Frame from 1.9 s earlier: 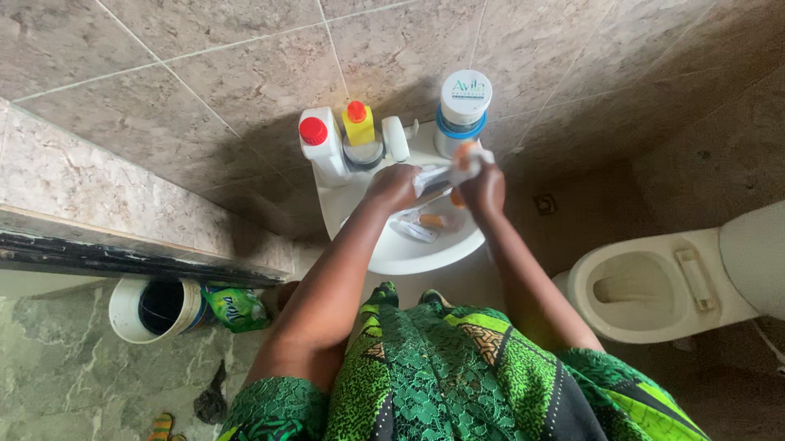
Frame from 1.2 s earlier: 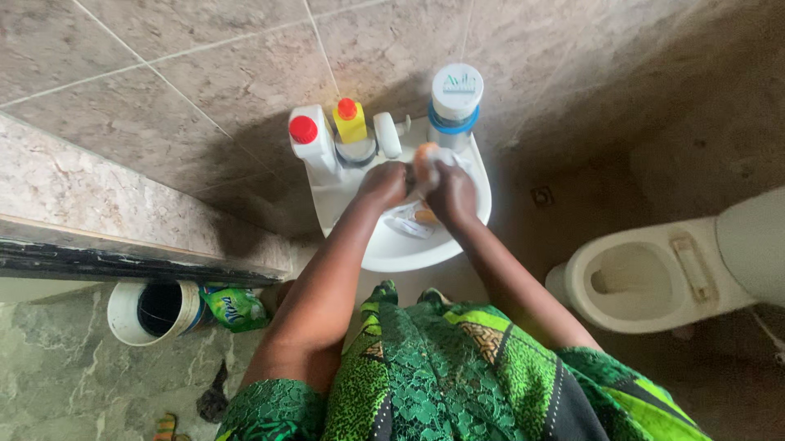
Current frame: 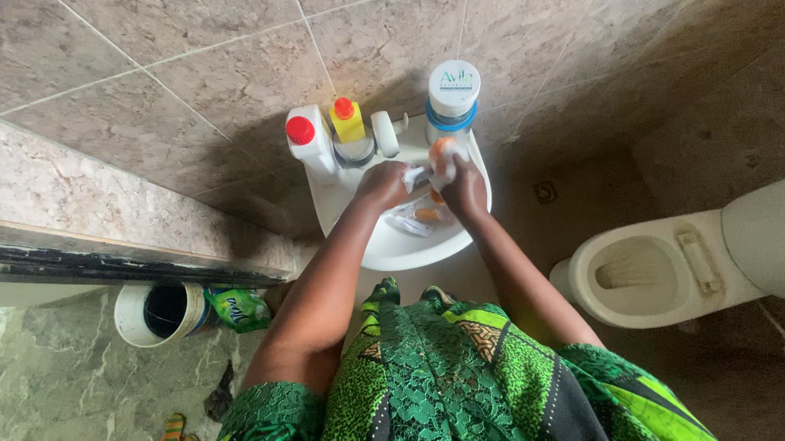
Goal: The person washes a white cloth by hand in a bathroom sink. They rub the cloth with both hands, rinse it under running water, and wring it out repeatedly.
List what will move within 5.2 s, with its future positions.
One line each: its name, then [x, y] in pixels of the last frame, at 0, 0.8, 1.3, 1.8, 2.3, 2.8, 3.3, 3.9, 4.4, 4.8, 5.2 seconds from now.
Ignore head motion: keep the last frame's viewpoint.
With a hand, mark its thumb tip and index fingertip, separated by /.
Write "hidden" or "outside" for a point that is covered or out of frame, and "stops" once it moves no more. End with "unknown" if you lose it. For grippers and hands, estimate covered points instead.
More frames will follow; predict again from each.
white and orange cloth: [438, 165] [422, 164] [421, 169] [423, 168] [433, 170] [427, 171] [441, 166] [427, 165] [421, 165] [451, 165] [452, 169]
right hand: [439, 177]/[452, 156] [425, 181]/[426, 169] [426, 178]/[429, 163] [431, 189]/[434, 167] [429, 184]/[437, 160] [425, 193]/[436, 168] [442, 174]/[451, 156] [429, 185]/[435, 165] [422, 187]/[428, 168] [457, 165]/[469, 154] [463, 161]/[467, 147]

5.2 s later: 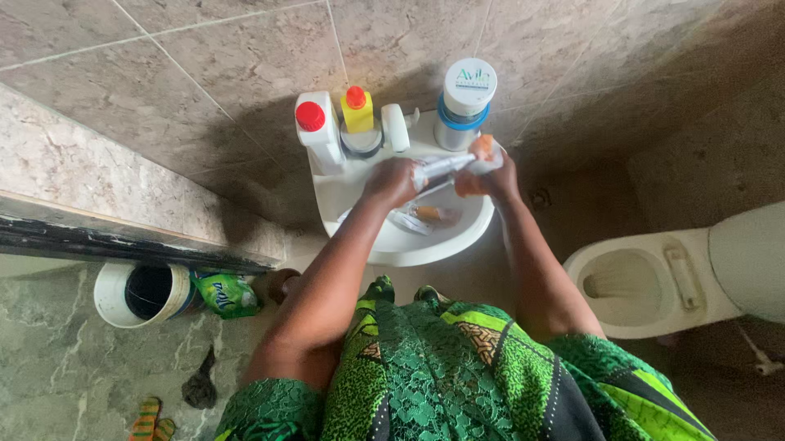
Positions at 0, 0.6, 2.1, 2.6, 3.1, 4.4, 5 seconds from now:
white and orange cloth: [464, 165] [447, 162] [460, 178] [454, 176] [458, 172] [469, 173] [485, 164]
left hand: [426, 181]/[426, 172] [429, 181]/[427, 175] [426, 183]/[426, 182] [432, 174]/[428, 175] [426, 174]/[423, 176] [444, 182]/[433, 178] [443, 181]/[439, 170]
right hand: [475, 158]/[480, 144] [444, 183]/[454, 161] [453, 194]/[466, 176] [442, 188]/[461, 172] [453, 179]/[462, 167] [471, 179]/[487, 166] [473, 175]/[492, 159]

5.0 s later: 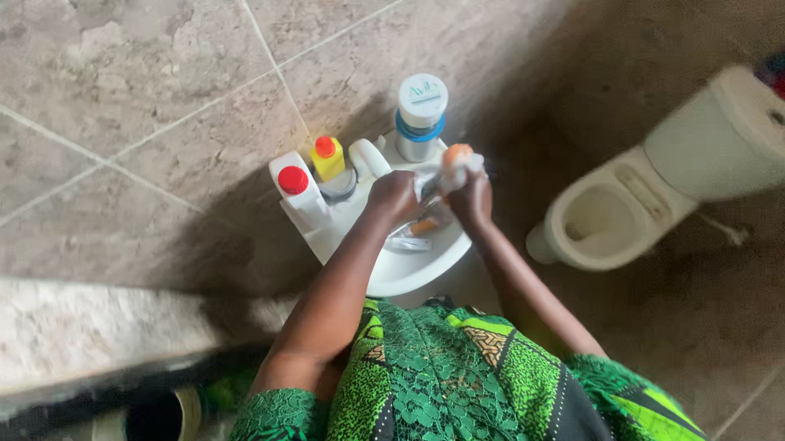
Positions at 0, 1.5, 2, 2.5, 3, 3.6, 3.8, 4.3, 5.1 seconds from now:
white and orange cloth: [453, 170] [428, 177] [422, 174] [421, 175] [421, 174] [415, 178] [434, 174] [412, 177] [428, 171]
left hand: [421, 197]/[414, 188] [421, 197]/[414, 191] [410, 191]/[408, 192] [402, 197]/[402, 197] [403, 196]/[405, 191] [403, 199]/[402, 199] [410, 203]/[407, 190] [398, 197]/[397, 199] [406, 199]/[393, 196]
right hand: [446, 183]/[457, 164] [431, 196]/[436, 172] [423, 193]/[428, 172] [424, 196]/[429, 180] [430, 200]/[430, 177] [421, 198]/[423, 188] [441, 169]/[442, 165] [422, 189]/[418, 175] [427, 173]/[429, 165]

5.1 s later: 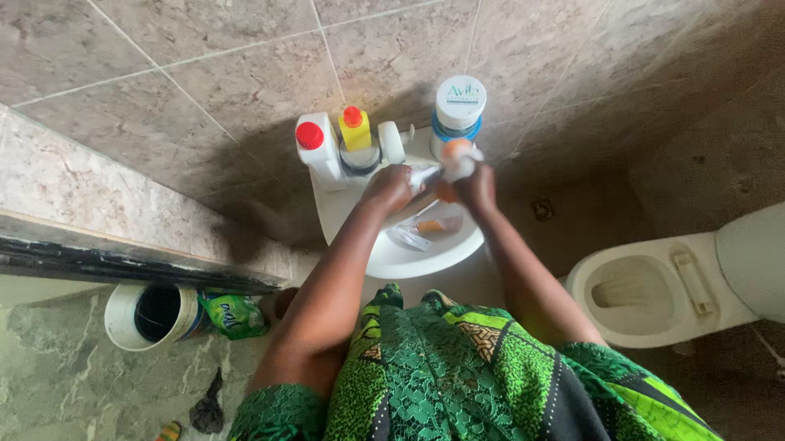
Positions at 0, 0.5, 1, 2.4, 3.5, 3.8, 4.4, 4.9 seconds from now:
white and orange cloth: [451, 168] [453, 168] [450, 178] [435, 179] [450, 165] [441, 162] [448, 166] [450, 167]
right hand: [450, 170]/[455, 163] [452, 167]/[457, 163] [461, 171]/[469, 168] [436, 177]/[438, 173] [457, 151]/[461, 149] [439, 163]/[447, 158] [453, 154]/[458, 153] [454, 155]/[458, 152]

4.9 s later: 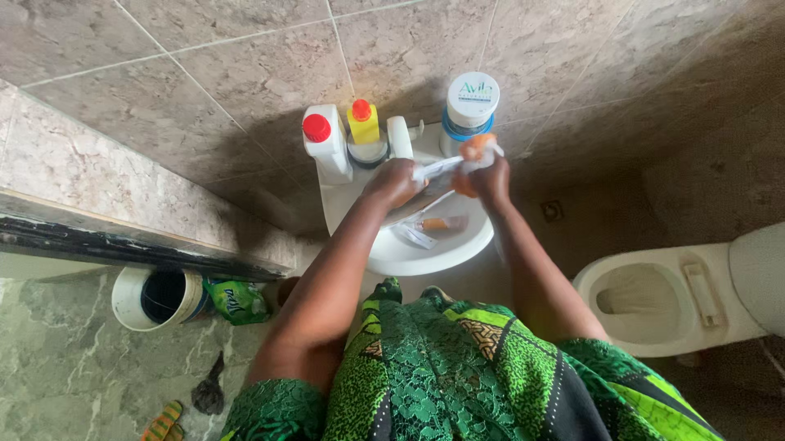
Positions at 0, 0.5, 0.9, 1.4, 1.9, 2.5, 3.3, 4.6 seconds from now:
white and orange cloth: [461, 164] [457, 163] [450, 162] [455, 170] [458, 169] [456, 167] [439, 167] [457, 166]
right hand: [465, 152]/[469, 150] [456, 160]/[469, 150] [451, 165]/[462, 156] [459, 178]/[467, 160] [465, 157]/[470, 156] [454, 162]/[466, 157] [435, 178]/[446, 164] [458, 161]/[470, 156]

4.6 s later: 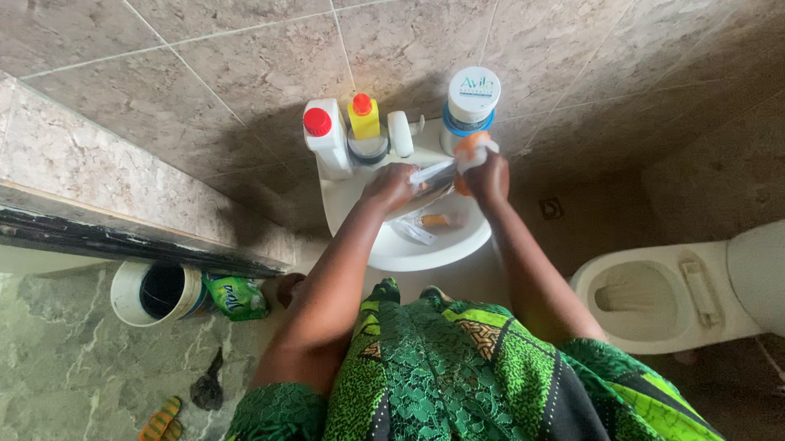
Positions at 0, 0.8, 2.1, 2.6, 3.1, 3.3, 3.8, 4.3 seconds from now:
white and orange cloth: [457, 164] [437, 164] [456, 164] [457, 164] [465, 144] [446, 159] [436, 159] [434, 163]
right hand: [459, 159]/[470, 154] [438, 176]/[447, 162] [458, 164]/[467, 154] [459, 164]/[470, 156] [458, 144]/[466, 132] [442, 169]/[446, 155] [438, 178]/[446, 160] [434, 185]/[443, 166]

